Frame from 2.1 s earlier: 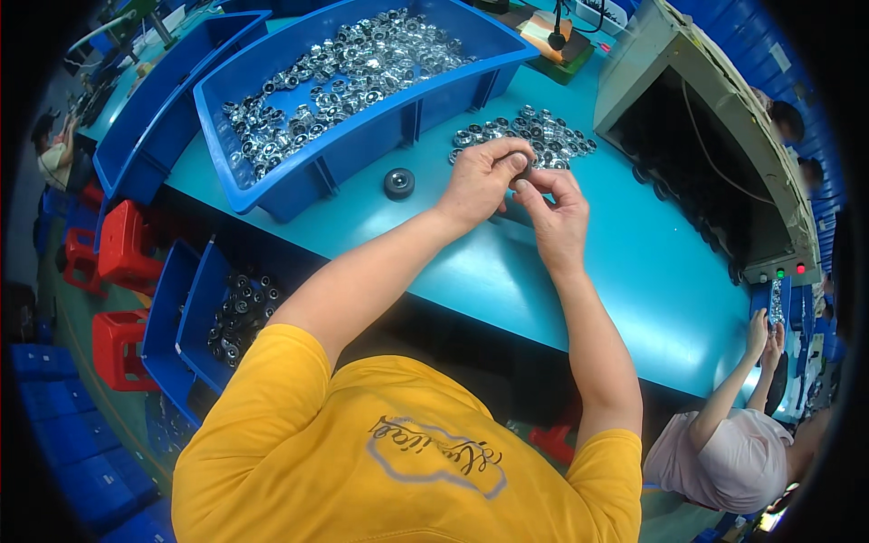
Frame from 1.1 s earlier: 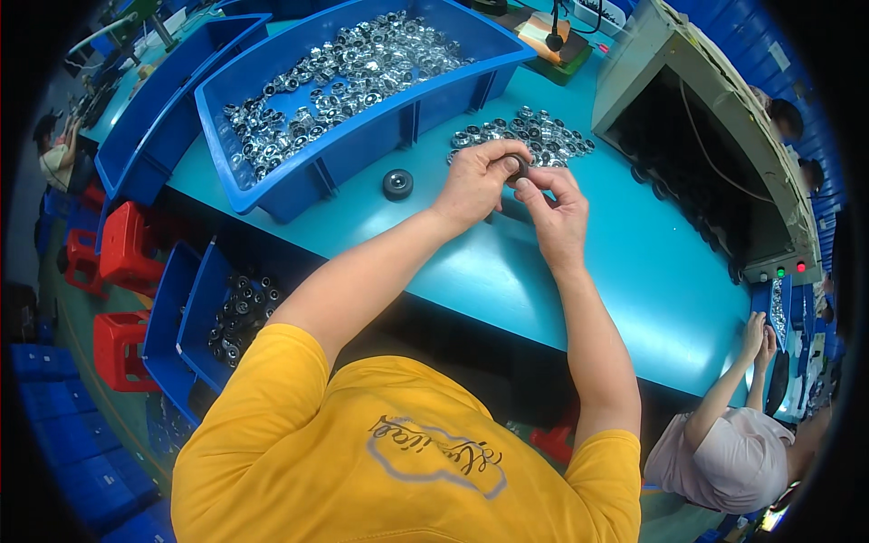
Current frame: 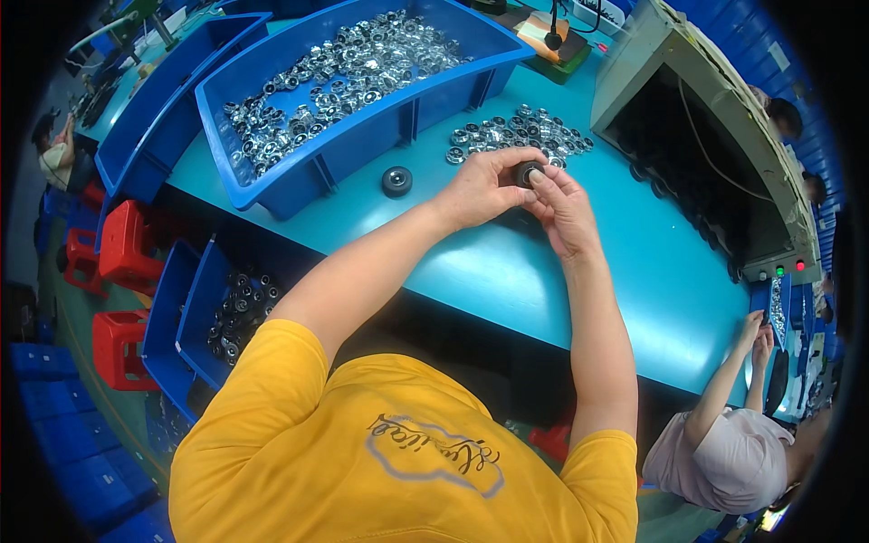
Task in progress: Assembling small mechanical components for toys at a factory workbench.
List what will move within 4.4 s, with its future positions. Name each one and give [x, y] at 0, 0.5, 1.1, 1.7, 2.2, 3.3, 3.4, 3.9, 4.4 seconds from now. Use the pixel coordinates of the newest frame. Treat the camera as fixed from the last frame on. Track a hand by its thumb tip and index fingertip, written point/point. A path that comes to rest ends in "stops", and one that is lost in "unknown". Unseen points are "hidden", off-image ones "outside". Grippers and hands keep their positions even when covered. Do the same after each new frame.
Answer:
black toy wheel with chrome hub: [528, 174] [527, 166] [515, 171] [512, 168] [513, 169] [529, 174] [532, 170] [530, 165] [519, 157]
left hand: [532, 199]/[547, 166] [532, 197]/[541, 161] [523, 171]/[528, 165] [521, 170]/[526, 158] [514, 162]/[526, 151] [524, 189]/[538, 153] [530, 189]/[541, 153] [535, 190]/[538, 151] [520, 179]/[518, 144]
right hand: [535, 175]/[533, 170] [540, 171]/[534, 163] [533, 175]/[530, 164] [524, 179]/[536, 153] [521, 178]/[534, 149] [532, 173]/[533, 161] [538, 170]/[535, 159] [554, 164]/[543, 156] [579, 171]/[584, 159]

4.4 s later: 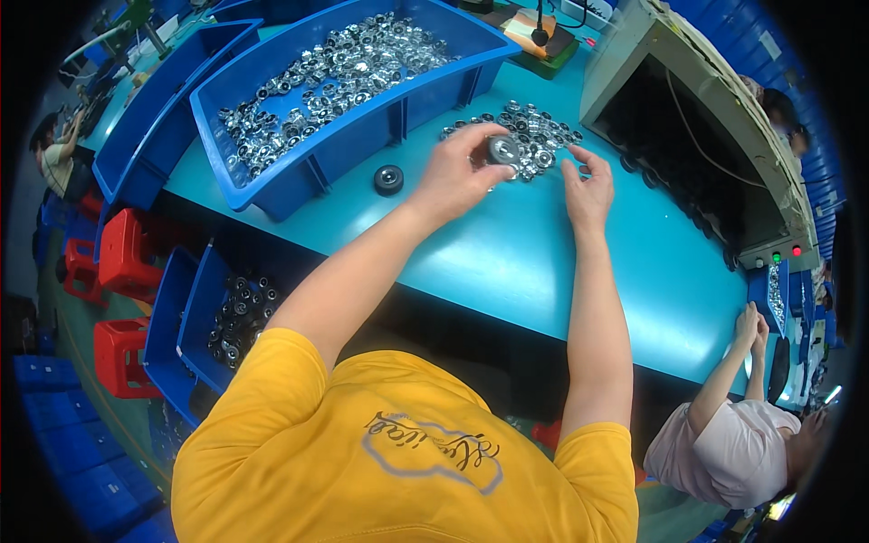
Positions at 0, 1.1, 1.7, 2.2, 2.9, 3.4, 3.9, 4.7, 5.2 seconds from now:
black toy wheel with chrome hub: [504, 151] [400, 164] stops
black rubber toy tire: hidden [579, 132] [508, 147] [511, 148] [512, 152] [504, 151] [503, 152] [504, 155] [511, 161]
left hand: [506, 173]/[503, 138] [504, 162]/[511, 145] [488, 129]/[522, 132] [491, 129]/[525, 133] [496, 138]/[522, 138] [519, 171]/[508, 136] [521, 171]/[509, 137] [517, 174]/[510, 140] [526, 182]/[512, 147]
right hand: [566, 163]/[571, 151] [582, 154]/[588, 144] [541, 166]/[552, 148] [537, 176]/[544, 161] [535, 171]/[549, 146] [545, 164]/[554, 147] [545, 166]/[550, 144] [543, 170]/[543, 146] [542, 170]/[541, 148]

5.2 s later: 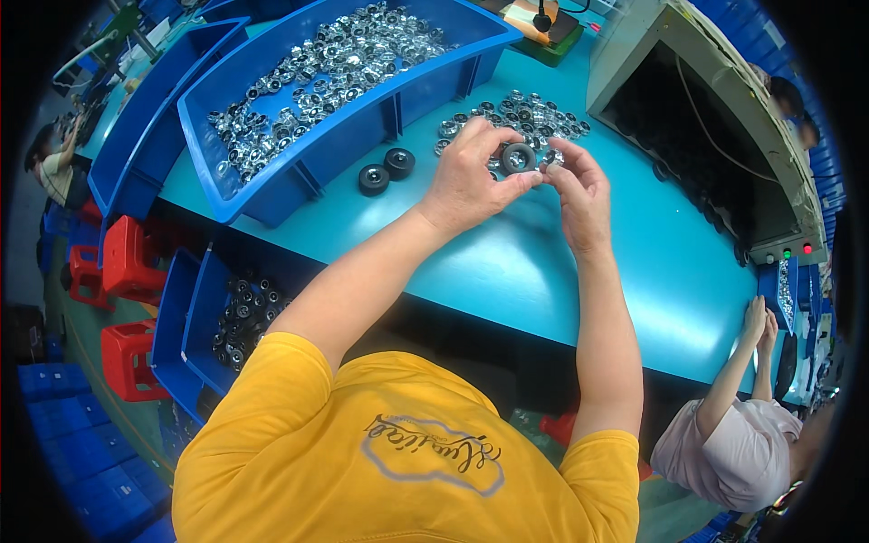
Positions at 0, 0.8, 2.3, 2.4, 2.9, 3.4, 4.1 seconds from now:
left hand: [534, 181]/[519, 144] [533, 182]/[518, 146] [500, 134]/[524, 149] [501, 135]/[525, 150] [496, 130]/[534, 146] stops
right hand: [551, 167]/[550, 144] [554, 168]/[548, 144] [531, 174]/[544, 148] [532, 173]/[543, 149] [564, 162]/[557, 146] stops

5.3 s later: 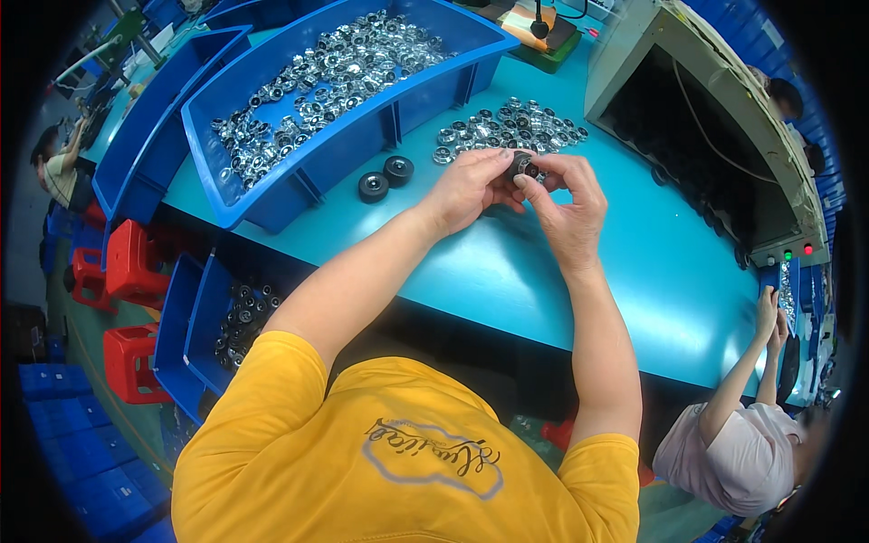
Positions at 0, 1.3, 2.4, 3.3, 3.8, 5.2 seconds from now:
left hand: [507, 150]/[534, 163] [519, 156]/[537, 159] [519, 178]/[532, 162] [522, 194]/[539, 156] [519, 196]/[539, 162] [531, 187]/[539, 154]
right hand: [521, 180]/[537, 163] [523, 184]/[532, 167] [524, 176]/[523, 168] [526, 174]/[526, 165] [524, 175]/[526, 169] [543, 165]/[531, 158]

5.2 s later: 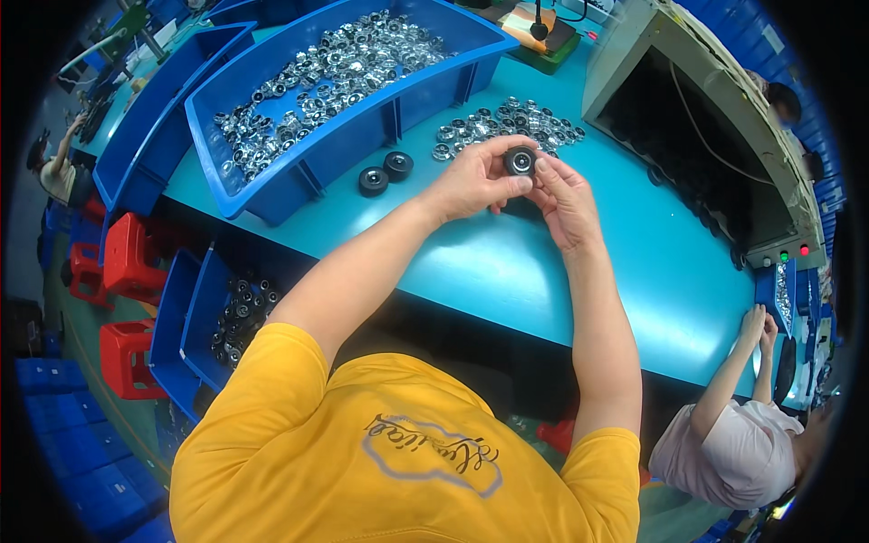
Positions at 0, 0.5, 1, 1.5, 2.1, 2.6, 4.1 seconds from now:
left hand: [529, 183]/[537, 152] [520, 176]/[531, 148] [520, 190]/[517, 149] [412, 191]/[402, 160] [239, 328]/[231, 314] [529, 226]/[543, 220] [555, 230]/[570, 223]
right hand: [540, 162]/[529, 155] [536, 161]/[527, 156] [541, 157]/[536, 153] [567, 153]/[565, 152] [610, 161]/[611, 160] [652, 188]/[661, 180] [637, 62]/[654, 60]

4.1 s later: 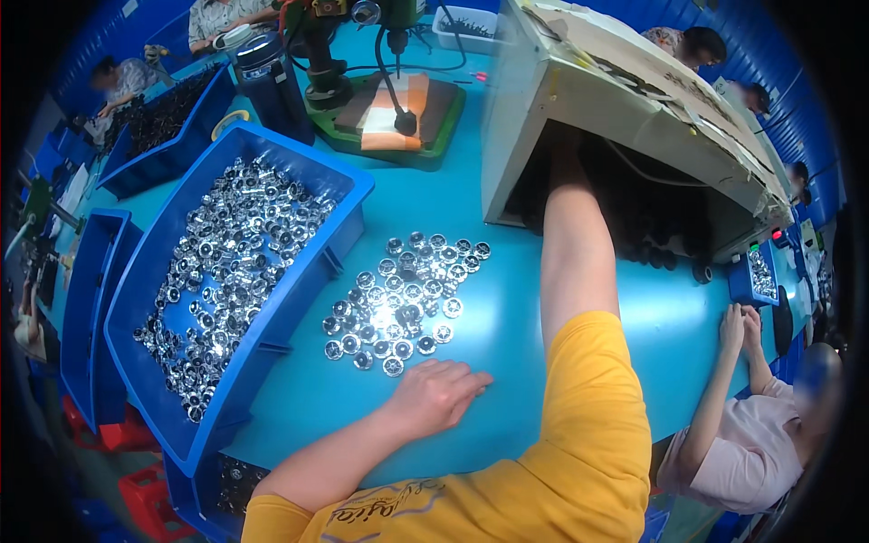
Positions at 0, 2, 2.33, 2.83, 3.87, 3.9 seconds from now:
black rubber toy tire: hidden hidden [515, 217] [515, 217] [545, 243] [544, 244]
right hand: [539, 100]/[559, 87] [540, 191]/[539, 154] [547, 181]/[551, 142] [554, 187]/[560, 153] [550, 243]/[556, 233] [550, 241]/[556, 230]

